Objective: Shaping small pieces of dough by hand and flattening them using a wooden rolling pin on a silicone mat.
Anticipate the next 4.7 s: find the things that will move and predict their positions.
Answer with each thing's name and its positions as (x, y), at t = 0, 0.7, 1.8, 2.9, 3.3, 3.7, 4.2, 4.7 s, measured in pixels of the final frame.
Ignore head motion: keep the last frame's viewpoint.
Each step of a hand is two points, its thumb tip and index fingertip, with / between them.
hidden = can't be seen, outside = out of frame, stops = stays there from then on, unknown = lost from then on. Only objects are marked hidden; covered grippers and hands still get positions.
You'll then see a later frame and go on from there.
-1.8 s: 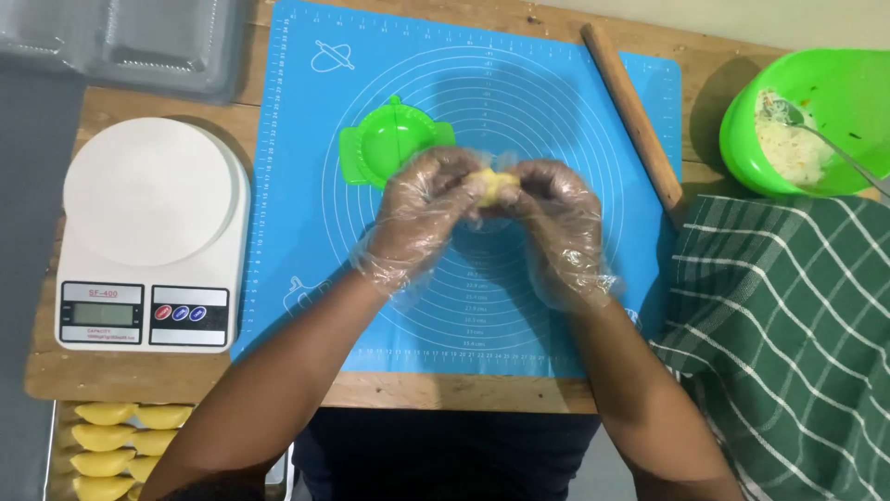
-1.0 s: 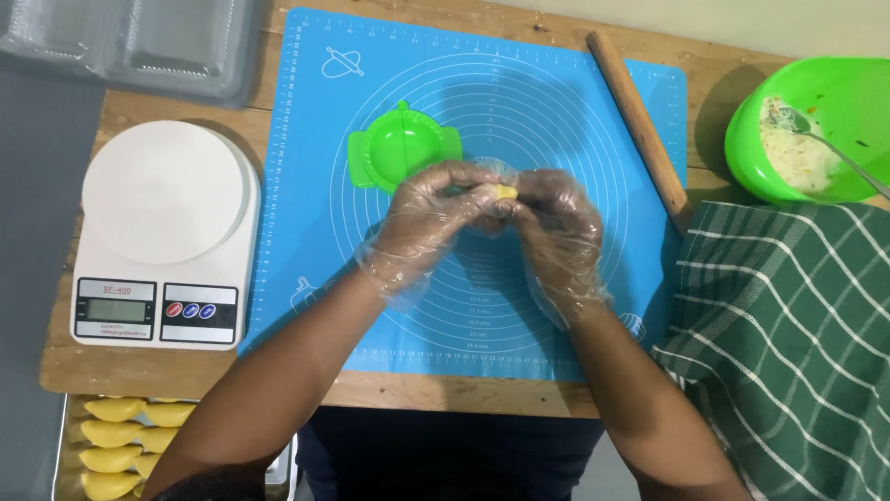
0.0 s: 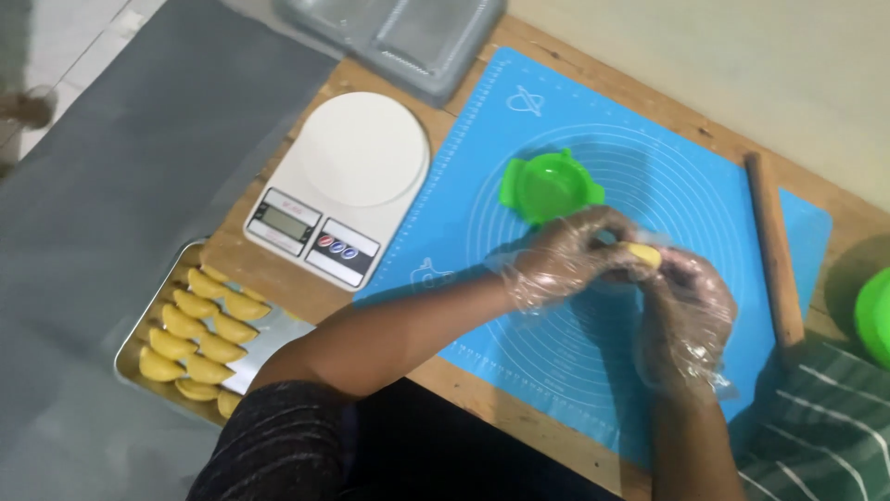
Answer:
small yellow dough piece: (642, 255) (649, 260) (573, 288) (617, 267) (604, 272) (549, 311) (552, 297) (506, 315)
left hand: (636, 254)/(632, 242) (645, 255)/(645, 241) (561, 272)/(556, 274) (324, 269)/(325, 247) (335, 280)/(323, 228) (570, 317)/(568, 286) (575, 292)/(569, 270) (509, 292)/(487, 309)
right hand: (644, 267)/(657, 258) (634, 262)/(654, 253) (568, 288)/(583, 267) (624, 268)/(625, 255) (613, 272)/(619, 256) (544, 308)/(562, 281) (551, 305)/(561, 290) (627, 266)/(627, 259)

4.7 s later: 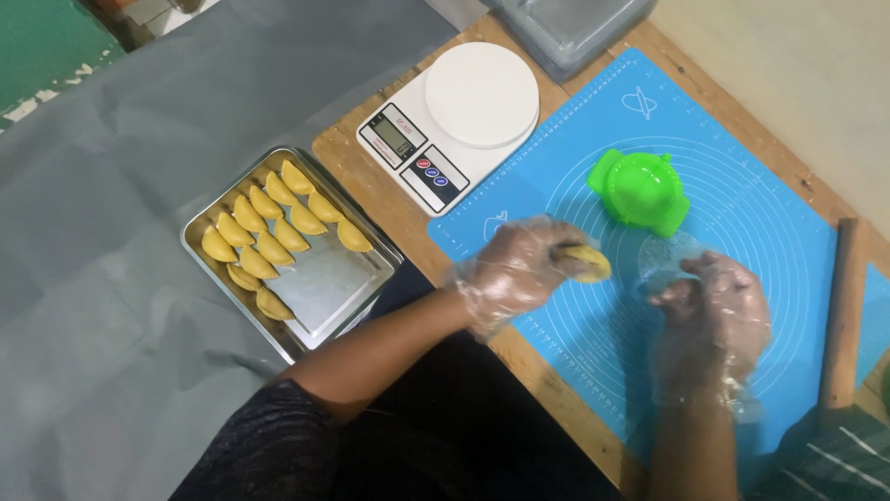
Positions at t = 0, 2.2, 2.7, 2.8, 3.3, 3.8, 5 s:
small yellow dough piece: (585, 262) (496, 92) (496, 95) (493, 97) (630, 256) (619, 265) outside
green checkered cloth: (834, 459) (834, 459) (834, 459) (834, 459) (834, 459) (834, 459) outside
left hand: (589, 248)/(566, 256) (417, 1)/outside (474, 101)/(514, 66) (493, 125)/(497, 82) (646, 237)/(644, 223) (642, 277)/(642, 250) outside
right hand: (709, 261)/(707, 259) (725, 269)/(724, 268) (723, 268)/(714, 268) (721, 267)/(714, 267) (614, 286)/(659, 254) (624, 283)/(644, 274) outside

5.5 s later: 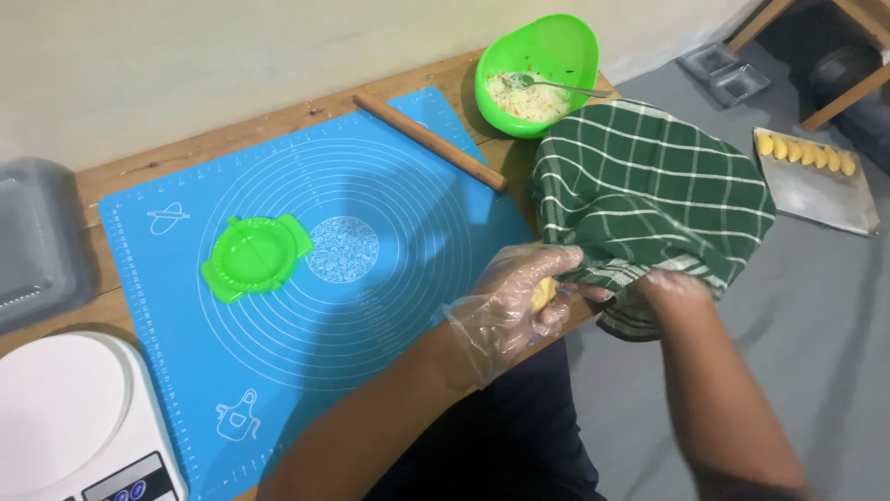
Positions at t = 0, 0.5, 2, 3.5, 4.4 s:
small yellow dough piece: (544, 292) (545, 297) (544, 296) (319, 364) (274, 376)
green checkered cloth: (649, 206) (646, 195) (647, 195) (589, 223) (589, 223)
left hand: (584, 247)/(582, 255) (581, 259)/(576, 263) (580, 256)/(580, 260) (337, 372)/(294, 343) (289, 364)/(266, 359)
right hand: (605, 276)/(613, 281) (597, 265)/(604, 262) (574, 297)/(571, 272) (340, 356)/(336, 318) (293, 370)/(286, 345)

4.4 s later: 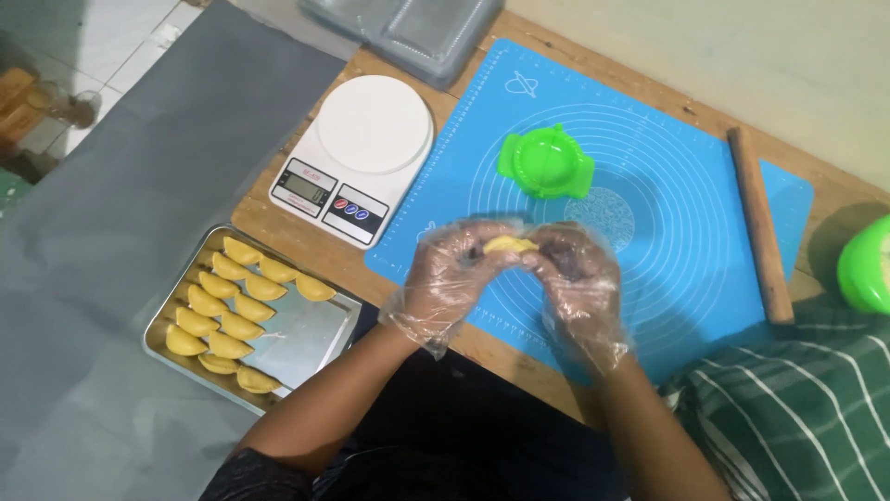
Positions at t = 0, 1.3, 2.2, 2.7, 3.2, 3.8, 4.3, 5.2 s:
small yellow dough piece: (510, 245) (364, 122) (364, 122) (379, 113) (437, 100) (548, 146) (627, 178) (621, 204)
green plastic dumpling mold: (545, 163) (545, 163) (545, 163) (545, 163) (504, 133) (490, 126) stops
left hand: (534, 250)/(527, 231) outside (254, 104)/(253, 75) (375, 126)/(380, 96) (445, 113)/(439, 87) (401, 146)/(386, 158) (635, 191)/(622, 175) (642, 216)/(630, 198)
right hand: (517, 255)/(530, 236) (606, 218)/(609, 205) (614, 218)/(616, 206) (630, 204)/(642, 189) (540, 179)/(548, 160) (726, 341)/(719, 336) (597, 208)/(645, 164) (609, 221)/(628, 195)

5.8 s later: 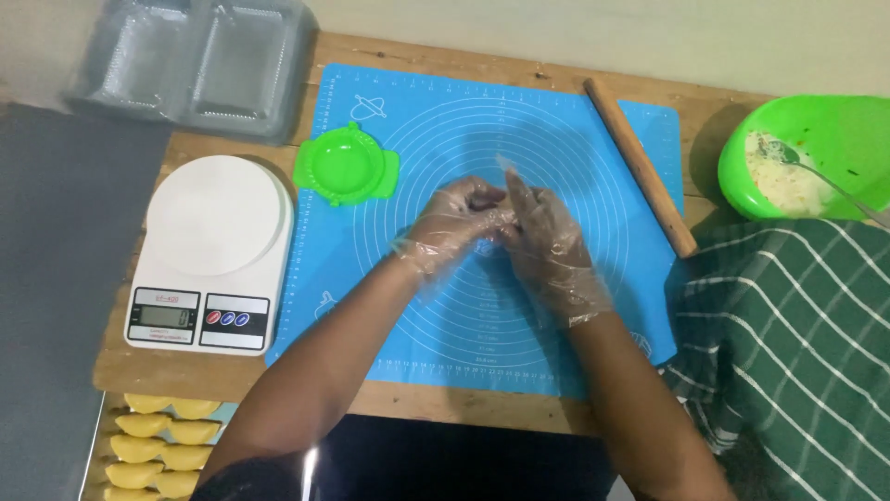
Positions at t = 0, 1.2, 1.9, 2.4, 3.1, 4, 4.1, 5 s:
small yellow dough piece: hidden (505, 199) (514, 207) (516, 208) (512, 207) (513, 215) (513, 217) (507, 222)
left hand: (529, 215)/(515, 197) (517, 213)/(508, 194) (515, 204)/(507, 192) (511, 205)/(511, 203) (516, 211)/(512, 199) (514, 210)/(511, 200) (517, 213)/(514, 205) (518, 200)/(509, 191)
right hand: (498, 229)/(506, 179) (501, 216)/(511, 171) (514, 211)/(523, 176) (512, 216)/(516, 197) (506, 215)/(517, 201) (508, 222)/(516, 200) (508, 221)/(518, 208) (482, 232)/(506, 192)

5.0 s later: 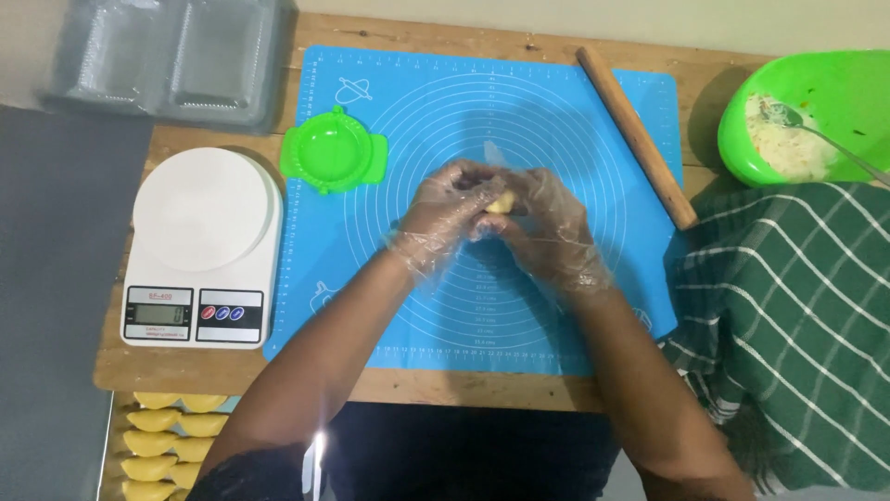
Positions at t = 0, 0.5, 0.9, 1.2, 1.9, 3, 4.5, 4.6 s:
small yellow dough piece: (501, 202) (517, 186) (504, 188) (513, 187) (504, 195) (494, 190) (501, 205) (499, 194)
left hand: (511, 178)/(502, 170) (519, 200)/(520, 163) (513, 196)/(506, 170) (510, 186)/(516, 168) (503, 182)/(496, 179) (493, 170)/(492, 169) (502, 190)/(499, 192) (499, 186)/(498, 187)
right hand: (476, 214)/(498, 170) (516, 181)/(526, 171) (494, 212)/(506, 171) (503, 197)/(518, 184) (498, 211)/(505, 168) (475, 215)/(496, 174) (493, 209)/(508, 205) (501, 201)/(511, 198)

